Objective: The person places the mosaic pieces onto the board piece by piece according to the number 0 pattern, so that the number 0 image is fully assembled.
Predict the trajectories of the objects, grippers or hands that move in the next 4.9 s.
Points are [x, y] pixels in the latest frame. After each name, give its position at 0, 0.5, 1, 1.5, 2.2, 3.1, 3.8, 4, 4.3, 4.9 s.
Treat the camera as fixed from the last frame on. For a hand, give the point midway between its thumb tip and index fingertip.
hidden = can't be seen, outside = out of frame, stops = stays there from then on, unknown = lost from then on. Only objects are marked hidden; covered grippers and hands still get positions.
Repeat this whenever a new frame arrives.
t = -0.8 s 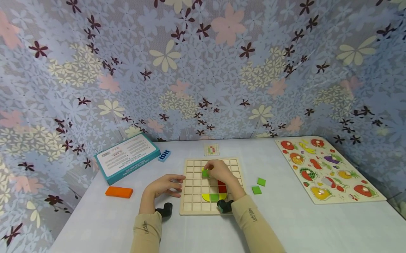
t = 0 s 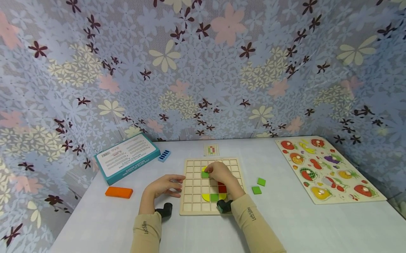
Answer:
green square mosaic tile: [261, 181] [261, 181] [261, 181] [261, 181] [261, 181] [261, 182] [262, 177] [261, 175] [256, 170] [244, 169]
right hand: [212, 173] [213, 173] [223, 170] [237, 171] [251, 171] [264, 179] [264, 176] [263, 174] [259, 169] [249, 168]

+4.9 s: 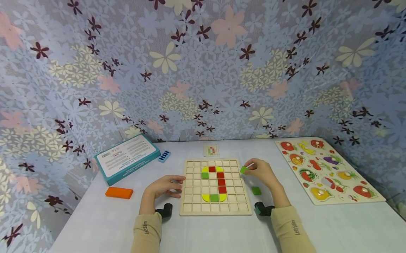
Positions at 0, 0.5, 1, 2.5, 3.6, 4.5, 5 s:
green square mosaic tile: [244, 170] [231, 170] [217, 173] [205, 182] stops
right hand: [249, 168] [236, 168] [222, 170] [212, 180] [220, 175] [244, 181] [259, 190]

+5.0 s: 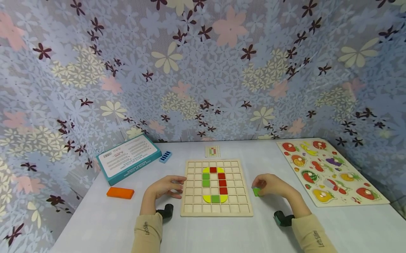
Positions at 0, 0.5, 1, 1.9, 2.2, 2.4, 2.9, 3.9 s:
green square mosaic tile: [256, 191] [257, 189] [253, 184] [236, 181] [229, 181] [224, 181] [212, 182] [206, 190]
right hand: [260, 191] [260, 191] [256, 184] [238, 178] [232, 179] [227, 178] [216, 179] [212, 188]

